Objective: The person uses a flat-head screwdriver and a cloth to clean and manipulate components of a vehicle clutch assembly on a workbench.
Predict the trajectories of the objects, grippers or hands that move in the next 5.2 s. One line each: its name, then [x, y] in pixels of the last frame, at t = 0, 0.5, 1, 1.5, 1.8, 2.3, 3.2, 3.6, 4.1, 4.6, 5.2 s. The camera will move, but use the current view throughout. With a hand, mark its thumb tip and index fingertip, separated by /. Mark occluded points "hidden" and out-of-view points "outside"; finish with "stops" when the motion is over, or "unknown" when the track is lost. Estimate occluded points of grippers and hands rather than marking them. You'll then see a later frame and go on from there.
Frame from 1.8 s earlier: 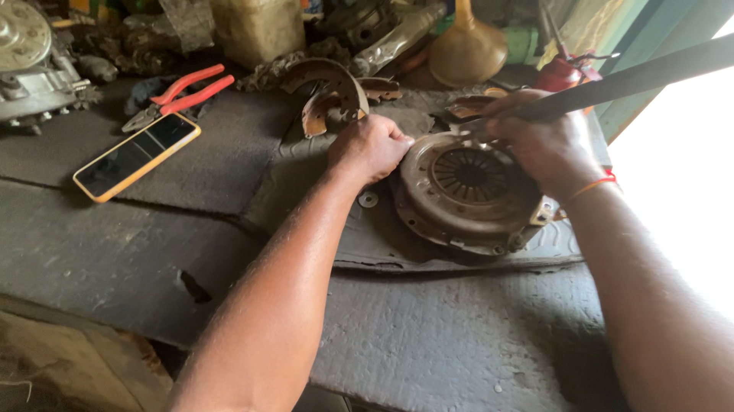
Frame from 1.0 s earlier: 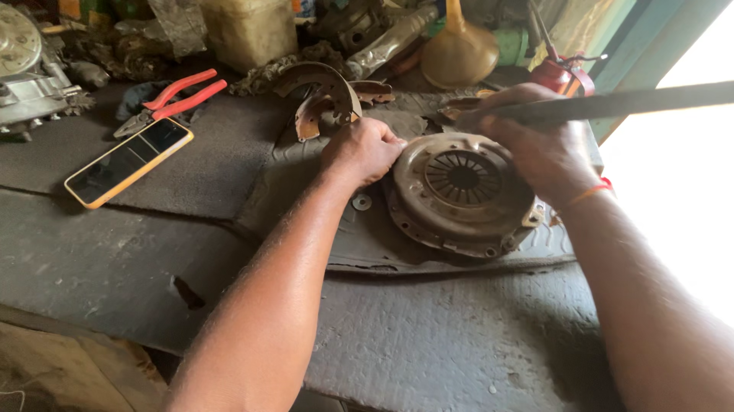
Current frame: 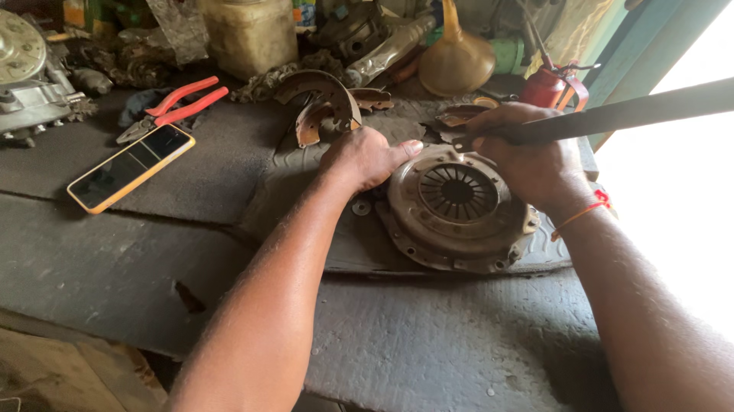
long flat metal blade: [614, 117] [601, 144] [601, 113] [616, 113] [611, 117] [616, 134] [617, 113] [618, 101] [623, 102] [618, 94] [608, 90]
left hand: [420, 146]/[380, 168] [413, 139]/[381, 160] [410, 146]/[387, 153] stops
right hand: [477, 145]/[471, 127] [466, 149]/[459, 133] [465, 153]/[457, 140] [500, 126]/[493, 113] [484, 150]/[480, 137] [486, 155]/[481, 141] [488, 152]/[481, 137] [500, 159]/[495, 148] [494, 157]/[491, 144] [490, 151]/[484, 140] [486, 154]/[480, 145]

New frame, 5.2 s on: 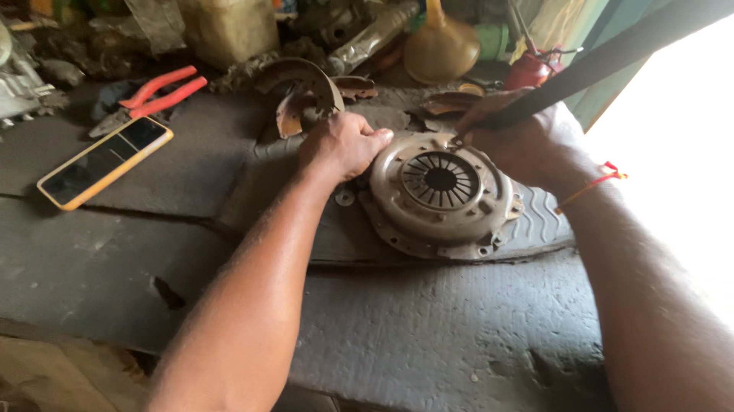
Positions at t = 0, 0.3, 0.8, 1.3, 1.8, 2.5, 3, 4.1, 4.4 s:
long flat metal blade: [591, 68] [574, 64] [564, 66] [582, 78] [588, 72] [595, 72] [598, 73] [591, 91] [592, 92]
right hand: [469, 139]/[463, 130] [471, 133]/[468, 126] [468, 139]/[468, 131] [463, 137]/[462, 124] [464, 143]/[464, 132] [487, 125]/[478, 119] [484, 126]/[477, 118] [471, 135]/[462, 120] [471, 135]/[465, 120]

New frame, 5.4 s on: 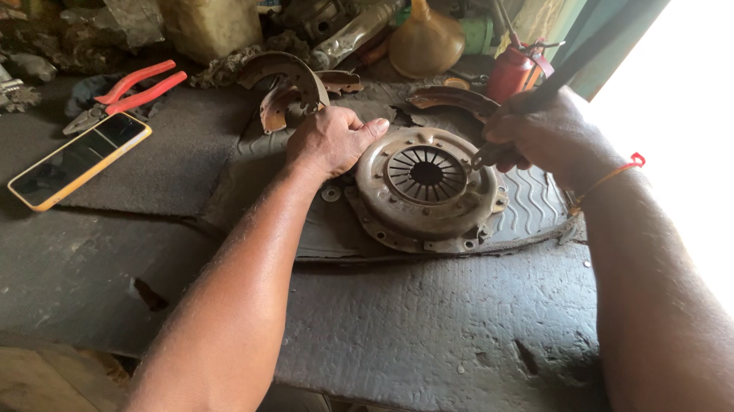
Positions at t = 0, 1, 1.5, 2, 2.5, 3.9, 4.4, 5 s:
long flat metal blade: [568, 71] [578, 80] [626, 93] [639, 104] [629, 93] [647, 192] [680, 125] [648, 170]
left hand: [387, 128]/[361, 141] [399, 132]/[363, 142] [396, 135]/[361, 149] [398, 134]/[362, 142] [403, 141]/[370, 140] stops
right hand: [494, 129]/[493, 133] [487, 151]/[483, 159] [482, 146]/[477, 141] [473, 146]/[469, 137] [475, 151]/[469, 143] [493, 173]/[488, 161] [528, 140]/[520, 134] [513, 176]/[504, 170]

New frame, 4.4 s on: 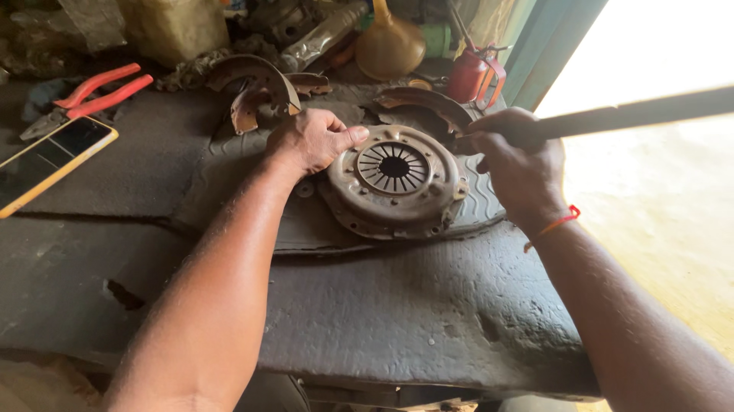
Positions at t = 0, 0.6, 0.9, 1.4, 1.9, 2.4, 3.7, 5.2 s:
long flat metal blade: [602, 119] [579, 159] [605, 203] [568, 199] [557, 212] [572, 192] [552, 223] [503, 118]
right hand: [480, 135]/[474, 130] [469, 168]/[461, 163] [500, 168]/[498, 155] [466, 186]/[460, 178] [441, 196]/[441, 184] [466, 175]/[464, 163] [438, 193]/[436, 183] [418, 168]/[413, 163]

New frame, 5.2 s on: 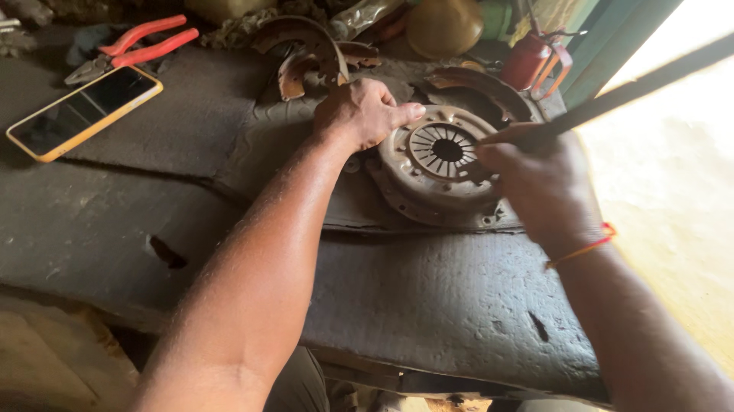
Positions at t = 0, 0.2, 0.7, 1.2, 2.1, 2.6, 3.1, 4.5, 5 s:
long flat metal blade: [596, 106] [594, 112] [620, 118] [618, 234] [569, 192] [588, 210] [595, 201] [570, 207] [570, 195]
right hand: [486, 151]/[480, 145] [486, 143]/[480, 138] [527, 104]/[518, 101] [558, 130]/[558, 92] [572, 105]/[579, 43] [487, 203]/[477, 173] [468, 183]/[455, 169] [436, 161]/[427, 148] [443, 147]/[432, 138]

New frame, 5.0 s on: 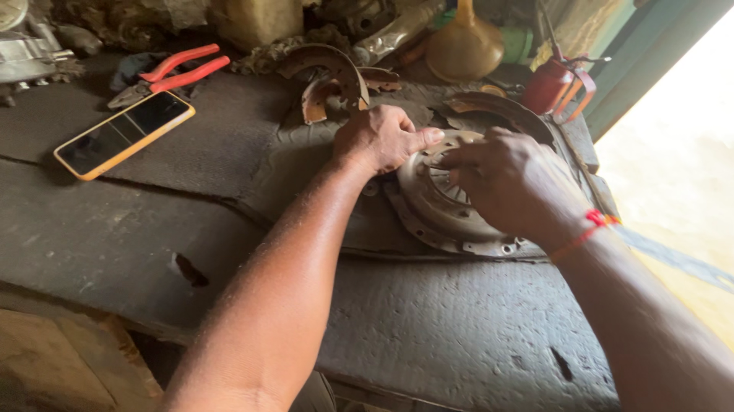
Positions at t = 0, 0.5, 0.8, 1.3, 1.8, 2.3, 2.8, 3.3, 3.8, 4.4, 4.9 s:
long flat metal blade: [591, 223] [586, 222] [587, 224] [632, 227] [617, 174] [619, 157] [628, 171] [600, 224] [575, 216] [549, 195] [550, 191]
left hand: [441, 137]/[407, 141] [440, 137]/[407, 139] [440, 136]/[405, 142] [440, 136]/[406, 141] [442, 137]/[408, 141] [442, 136]/[408, 141] [440, 136]/[406, 139] [439, 136]/[406, 140] [435, 132]/[409, 137] stops
right hand: [461, 173]/[449, 164] [462, 161]/[457, 148] [474, 160]/[469, 150] [521, 145]/[517, 134] [514, 150]/[509, 143] [514, 155]/[506, 152] [516, 166]/[504, 170] [488, 151]/[482, 144] [464, 149]/[464, 143] [447, 165]/[447, 160] [451, 171]/[448, 159]

